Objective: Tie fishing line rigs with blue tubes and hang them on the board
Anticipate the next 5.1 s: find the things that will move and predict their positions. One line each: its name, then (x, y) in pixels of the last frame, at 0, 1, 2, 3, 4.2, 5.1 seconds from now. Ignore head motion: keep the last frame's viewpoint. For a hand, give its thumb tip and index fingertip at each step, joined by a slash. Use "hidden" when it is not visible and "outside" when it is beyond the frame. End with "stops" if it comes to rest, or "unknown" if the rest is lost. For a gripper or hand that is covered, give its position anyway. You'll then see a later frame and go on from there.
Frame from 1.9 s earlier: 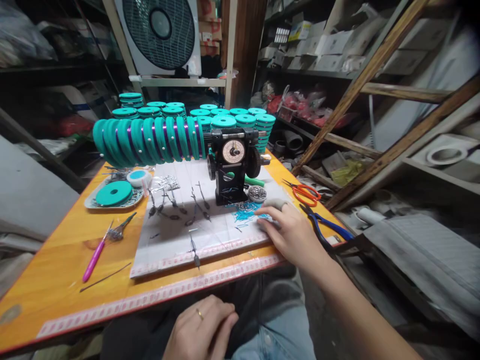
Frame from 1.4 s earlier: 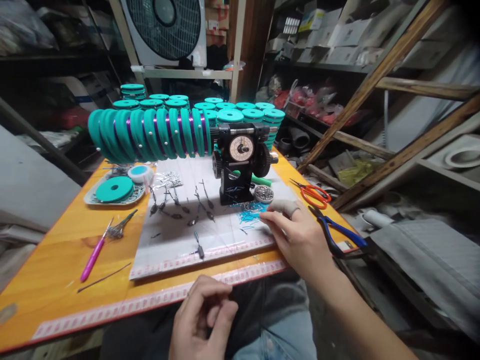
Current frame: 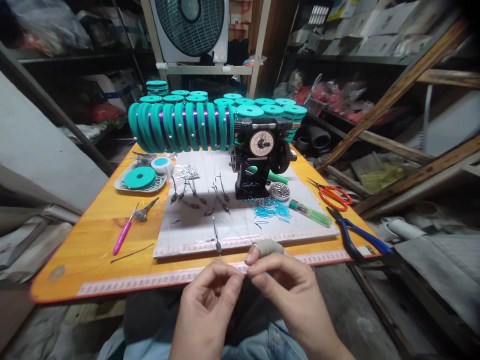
fishing line rig with sinker: (218, 246) (205, 259) (206, 263) (187, 264) (199, 251) (201, 254)
small blue tube: (247, 272) (225, 304) (242, 293) (237, 293) (233, 297) hidden
left hand: (246, 272)/(242, 281) (222, 286)/(224, 291) (234, 297)/(235, 304) (223, 309)/(228, 316) (221, 309)/(223, 296) (216, 306)/(221, 320)
right hand: (246, 276)/(246, 277) (223, 304)/(224, 287) (241, 294)/(244, 287) (231, 296)/(237, 280) (232, 296)/(240, 274) (227, 306)/(236, 284)

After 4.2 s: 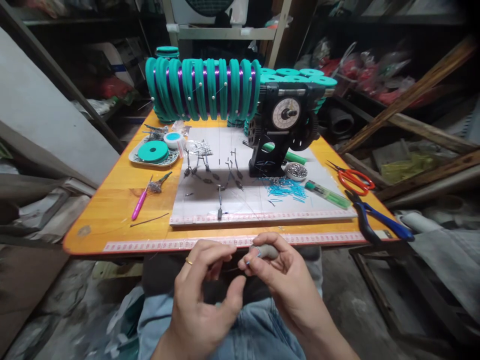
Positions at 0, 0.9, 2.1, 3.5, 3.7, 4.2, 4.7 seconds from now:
pink-handled needle tool: (139, 204) (139, 204) (133, 214) (271, 232) (270, 233) (279, 269) (290, 214)
fishing line rig with sinker: (220, 214) (219, 218) hidden (208, 219) (207, 220) (207, 217) (207, 215)
left hand: (236, 272)/(239, 259) (231, 270)/(236, 280) (231, 254)/(239, 252) (199, 235)/(207, 245) (198, 236)/(207, 246) (198, 238)/(204, 247) (192, 233)/(199, 244)
right hand: (248, 261)/(254, 244) (243, 268)/(251, 252) (128, 205)/(136, 207) (235, 237)/(245, 231) (234, 236)/(243, 232) (229, 257)/(231, 253) (249, 212)/(258, 208)

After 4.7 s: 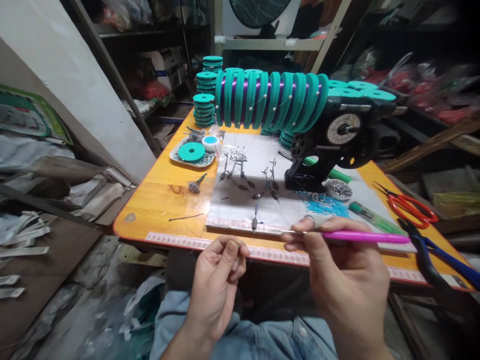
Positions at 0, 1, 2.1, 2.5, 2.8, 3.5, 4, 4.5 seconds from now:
pink-handled needle tool: (353, 237) (205, 210) stops
fishing line rig with sinker: (255, 223) (257, 223) (266, 223) (262, 222) stops
small blue tube: hidden hidden hidden (292, 277) (287, 274) (283, 280) (282, 280) (287, 286)
left hand: (239, 238)/(241, 251) (258, 249)/(274, 261) (284, 281)/(305, 279) (276, 279)/(293, 280) (274, 277)/(289, 279) (266, 281)/(280, 282) (266, 281)/(280, 283) (275, 285)/(288, 281)
right hand: (305, 227)/(318, 226) (273, 266)/(262, 252) (302, 277)/(302, 281) (352, 185)/(343, 183) (352, 185)/(341, 185) (314, 287)/(309, 283) (308, 286)/(302, 282) (299, 289)/(303, 280)

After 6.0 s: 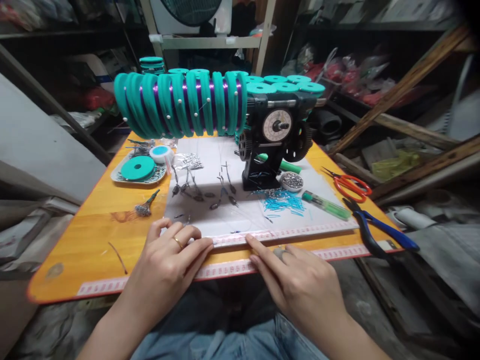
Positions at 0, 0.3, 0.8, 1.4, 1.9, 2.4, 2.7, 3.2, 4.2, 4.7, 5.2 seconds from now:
fishing line rig with sinker: (188, 220) (191, 218) (198, 221) (198, 231) (195, 250) (209, 248) (204, 250) (193, 254) (215, 257) (214, 251) (207, 255)
small blue tube: (235, 233) (249, 232) (247, 233) (243, 243) hidden hidden hidden (199, 304) (212, 303) (218, 302) (215, 297)
left hand: (206, 245)/(211, 246) (212, 246)/(217, 245) (204, 247)/(213, 244) (205, 257)/(216, 259) (216, 290)/(224, 288) (214, 300)/(202, 277) (207, 304)/(198, 287) (195, 310)/(185, 303) (212, 306)/(213, 315) (219, 307)/(216, 317) (221, 304)/(217, 316)
right hand: (258, 256)/(251, 234) (272, 256)/(264, 233) (272, 258)/(264, 234) (266, 274)/(261, 242) (237, 297)/(226, 295) (235, 304)/(223, 303) (225, 297)/(211, 298) (215, 302)/(191, 300) (225, 307)/(206, 305) unknown

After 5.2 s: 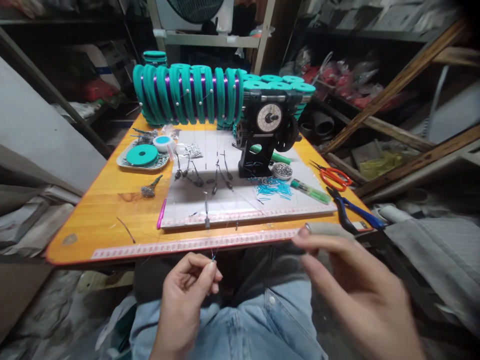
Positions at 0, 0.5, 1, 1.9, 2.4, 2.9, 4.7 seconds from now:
fishing line rig with sinker: (207, 222) (209, 224) (210, 222) (213, 216) (210, 202) hidden (215, 200)
small blue tube: (213, 257) (218, 259) (217, 252) (220, 242) hidden hidden (214, 234)
left hand: (218, 260)/(214, 272) (223, 262)/(220, 267) (222, 252)/(221, 259) (220, 246)/(217, 255) (218, 244)/(216, 253) (222, 258)/(238, 256) (213, 234)/(211, 245)
right hand: (310, 258)/(303, 248) (279, 258)/(275, 257) (268, 272)/(256, 256) (243, 234)/(221, 228) (225, 235)/(210, 239) (228, 219)/(217, 224) unknown

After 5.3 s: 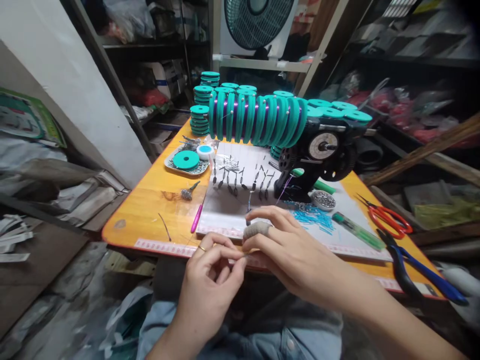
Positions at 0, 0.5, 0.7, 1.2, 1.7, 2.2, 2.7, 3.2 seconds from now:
fishing line rig with sinker: (249, 217) (260, 223) (257, 225) (264, 220) (257, 224) (256, 220) (242, 228) (249, 236)
small blue tube: (250, 257) (250, 259) (251, 260) hidden hidden hidden (259, 268) (275, 283)
left hand: (243, 258)/(245, 266) (259, 267)/(253, 257) (257, 263)/(253, 263) (257, 264)/(248, 273) (257, 267)/(249, 280) (253, 266)/(253, 278) (263, 271)/(258, 284) (262, 286)/(272, 295)
right hand: (254, 253)/(248, 252) (265, 254)/(257, 262) (266, 256)/(256, 262) (268, 254)/(253, 258) (280, 260)/(260, 253) (268, 257)/(251, 258) (286, 263)/(277, 259) (296, 302)/(282, 306)

